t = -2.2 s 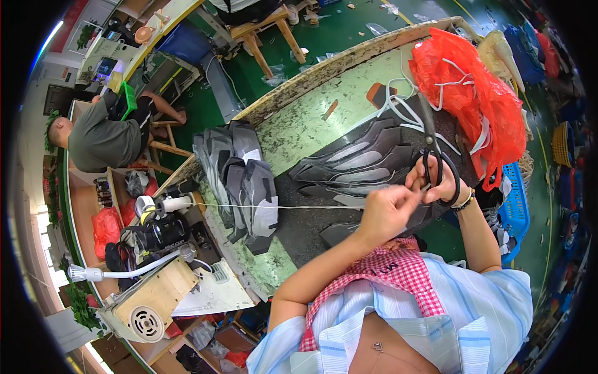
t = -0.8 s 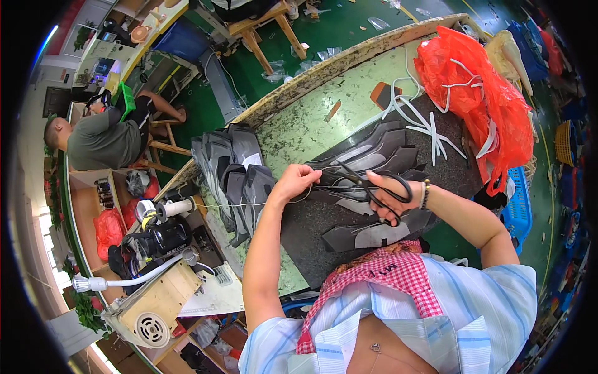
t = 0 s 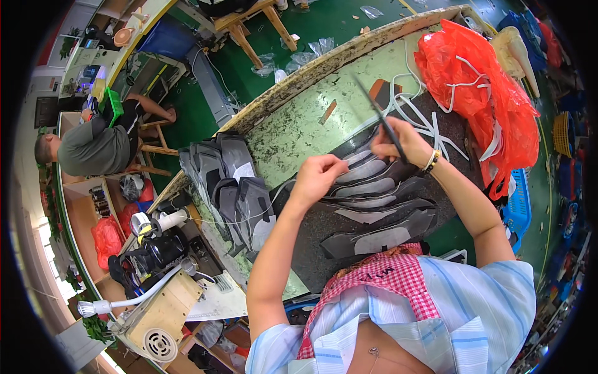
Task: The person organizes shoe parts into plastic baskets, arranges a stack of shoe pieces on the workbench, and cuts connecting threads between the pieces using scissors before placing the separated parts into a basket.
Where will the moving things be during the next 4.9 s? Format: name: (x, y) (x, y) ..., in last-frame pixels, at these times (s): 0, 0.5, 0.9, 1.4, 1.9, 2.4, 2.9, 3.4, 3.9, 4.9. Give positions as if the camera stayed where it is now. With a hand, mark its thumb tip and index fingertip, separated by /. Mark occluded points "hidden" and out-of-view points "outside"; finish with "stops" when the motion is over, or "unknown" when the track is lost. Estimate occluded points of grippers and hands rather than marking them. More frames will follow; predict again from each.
black-handled scissors: (385, 126) (358, 132) (366, 124) (369, 167) (372, 161) (394, 159) (373, 180) (428, 127) (442, 147) (442, 147)
white thread: (257, 214) (260, 211) (255, 210) (237, 219) (244, 211) stops
fanned batch of gray shoe pieces: (366, 187) (366, 187) (366, 187) (366, 187) (366, 187) (366, 187) (366, 187) (366, 187) (370, 204) (353, 218)
left hand: (351, 165)/(351, 172) (347, 166)/(347, 169) (326, 170)/(319, 178) (310, 172)/(302, 181) (327, 170)/(311, 166) (336, 184)/(321, 179) (338, 201)/(328, 189) (333, 206)/(327, 198) (352, 225)/(348, 223) (352, 225)/(341, 200)
right hand: (374, 153)/(382, 138) (355, 156)/(361, 144) (376, 142)/(380, 130) (366, 160)/(380, 191) (375, 150)/(390, 183) (399, 149)/(406, 182) (391, 196)/(397, 175) (434, 150)/(441, 138) (387, 230)/(391, 218) (381, 212)/(367, 158)

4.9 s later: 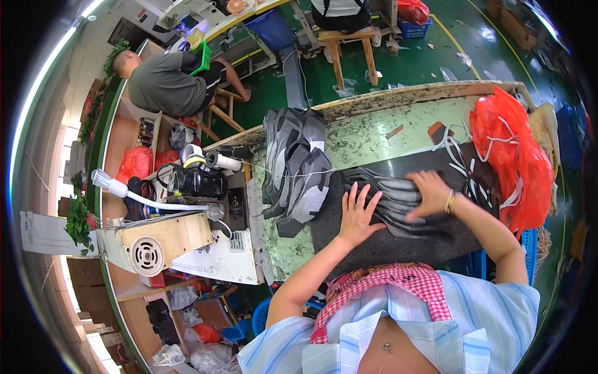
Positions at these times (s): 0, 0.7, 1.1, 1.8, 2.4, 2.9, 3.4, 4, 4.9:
fanned batch of gray shoe pieces: (392, 201) (397, 102) (384, 104) (365, 78) (365, 78) (365, 78) (365, 78) (365, 78) hidden
large pile of gray shoe pieces: (295, 168) (295, 168) (295, 168) (287, 165) (388, 121) (394, 121) (409, 118) (404, 110) (404, 110)
left hand: (382, 225)/(382, 195) (390, 134)/(383, 105) (359, 155)/(353, 129) (278, 223)/(254, 210) (315, 159)/(321, 142) (328, 177)/(332, 165) (315, 286)/(307, 288) (412, 231)/(414, 227) (518, 237)/(507, 230)
right hand: (409, 220)/(411, 174) (421, 129)/(413, 90) (415, 116)/(415, 92) (302, 134)/(299, 139) (438, 126)/(437, 124) (372, 160)/(368, 145) (466, 108)/(461, 106) (484, 277)/(485, 273) (514, 250)/(510, 252)

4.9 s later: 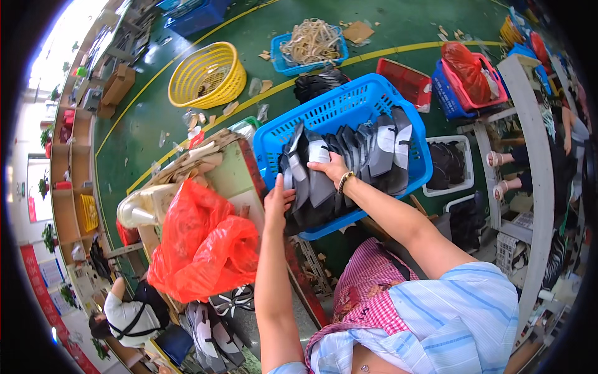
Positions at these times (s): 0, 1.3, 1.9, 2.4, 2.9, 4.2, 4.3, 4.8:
small stack of gray shoe pieces: (306, 173) (278, 336) (268, 366) (333, 276) (328, 306) (303, 366) (296, 365) (294, 360)
thick stack of gray shoe pieces: (391, 150) (391, 150) (391, 150) (389, 151) (380, 150) outside outside outside
left hand: (283, 180)/(283, 186) (300, 370)/(290, 360) (303, 318)/(272, 307) (335, 292)/(326, 277) (325, 326)/(316, 313) (307, 360)/(292, 360) (298, 362)/(284, 362) (325, 351)/(303, 349)
right hand: (305, 167)/(313, 158) (321, 181)/(296, 173) (333, 165)/(323, 167) (381, 148)/(398, 157) (386, 96)/(388, 99) outside outside outside

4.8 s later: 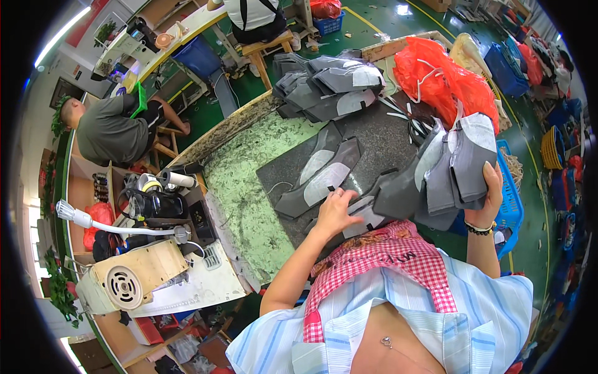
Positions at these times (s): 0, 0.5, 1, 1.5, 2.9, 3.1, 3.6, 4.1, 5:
black-handled scissors: (416, 126) (416, 126) (416, 126) (416, 126) (416, 126) (416, 126) (416, 126) (416, 126) (440, 169)
white thread: (278, 185) (278, 185) (278, 185) (281, 184) (381, 230) (385, 241) (337, 237) (330, 224) (309, 231)
small stack of gray shoe pieces: (336, 187) (334, 174) (319, 181) stops
thick stack of gray shoe pieces: (447, 173) (427, 181) (382, 187) (370, 187) (376, 181) stops
left hand: (364, 223)/(353, 197) (346, 187)/(331, 163) (357, 211)/(353, 197) (275, 181)/(273, 181) (380, 244)/(380, 235) (371, 252)/(372, 244) (378, 230)/(375, 219) (372, 202)/(373, 212) (355, 216)/(353, 223)
right hand: (489, 168)/(480, 148) (452, 194)/(445, 173) (392, 207)/(399, 209) (394, 207)/(396, 205) (401, 242)/(375, 222) (394, 235)/(387, 235) (405, 217)/(404, 216) (393, 167)/(396, 165) (427, 168)/(430, 175)

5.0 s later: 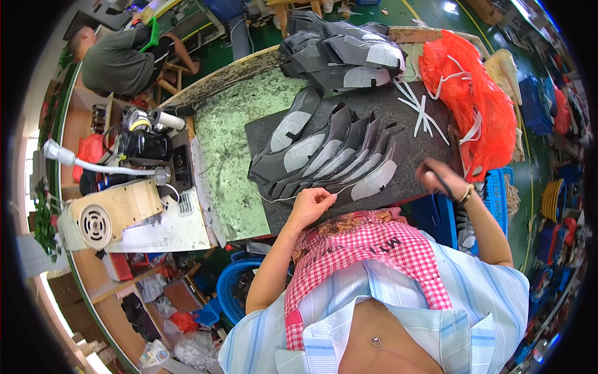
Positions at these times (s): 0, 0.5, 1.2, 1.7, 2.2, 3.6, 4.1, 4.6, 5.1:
black-handled scissors: (437, 178) (378, 191) (380, 136) (362, 186) (372, 126) (353, 125) (336, 123) (334, 179) (337, 120)
white thread: (280, 199) (283, 200) (269, 174) (240, 174) (272, 169) (254, 165) (237, 162) (230, 170) (225, 158)
left hand: (334, 196)/(330, 201) (350, 201)/(347, 203) (331, 178)/(319, 186) (320, 194)/(314, 198) (344, 181)/(340, 183) (324, 175)/(322, 180) (307, 173)/(298, 180) (295, 185)/(291, 188) (305, 173)/(298, 181)
right hand: (424, 171)/(425, 179) (381, 208)/(385, 208) (387, 161)/(396, 147) (367, 189)/(383, 201) (372, 147)/(379, 136) (360, 145)/(364, 131) (351, 126)/(350, 116) (329, 179)/(352, 196) (343, 144)/(347, 133)

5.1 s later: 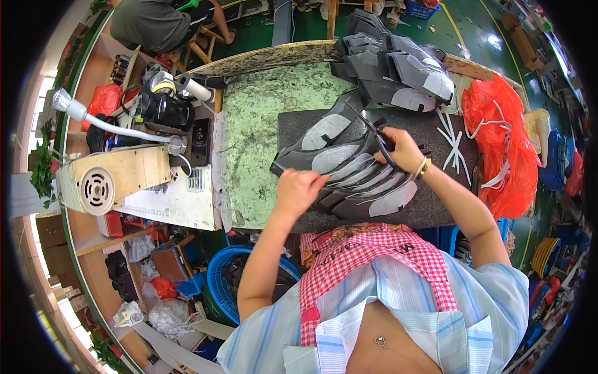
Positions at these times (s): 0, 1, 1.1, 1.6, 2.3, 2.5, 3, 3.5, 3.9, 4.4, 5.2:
black-handled scissors: (377, 136) (360, 184) (371, 153) (350, 125) (367, 120) (354, 128) (357, 133) (333, 164) (345, 129) (328, 93) (364, 153)
white thread: (257, 150) (246, 150) (262, 148) (277, 142) (266, 137) (264, 133) (252, 130) (245, 133) (247, 127) (239, 125) (239, 133)
left hand: (335, 183)/(324, 188) (322, 191)/(315, 193) (355, 199)/(349, 200) (322, 159)/(320, 163) (315, 156)/(311, 163) (320, 159)/(316, 166) (308, 156)/(296, 160) (292, 157)/(288, 160) (333, 166)/(330, 171) (301, 147)/(298, 156) (292, 150)/(285, 145)
right hand: (377, 161)/(382, 151) (356, 196)/(364, 203) (361, 193)/(365, 180) (349, 141)/(357, 133) (361, 136)/(368, 127) (364, 140)/(368, 128) (357, 155)/(373, 147) (328, 154)/(345, 183) (340, 160)/(344, 147) (337, 109)/(339, 97) (357, 152)/(368, 173)

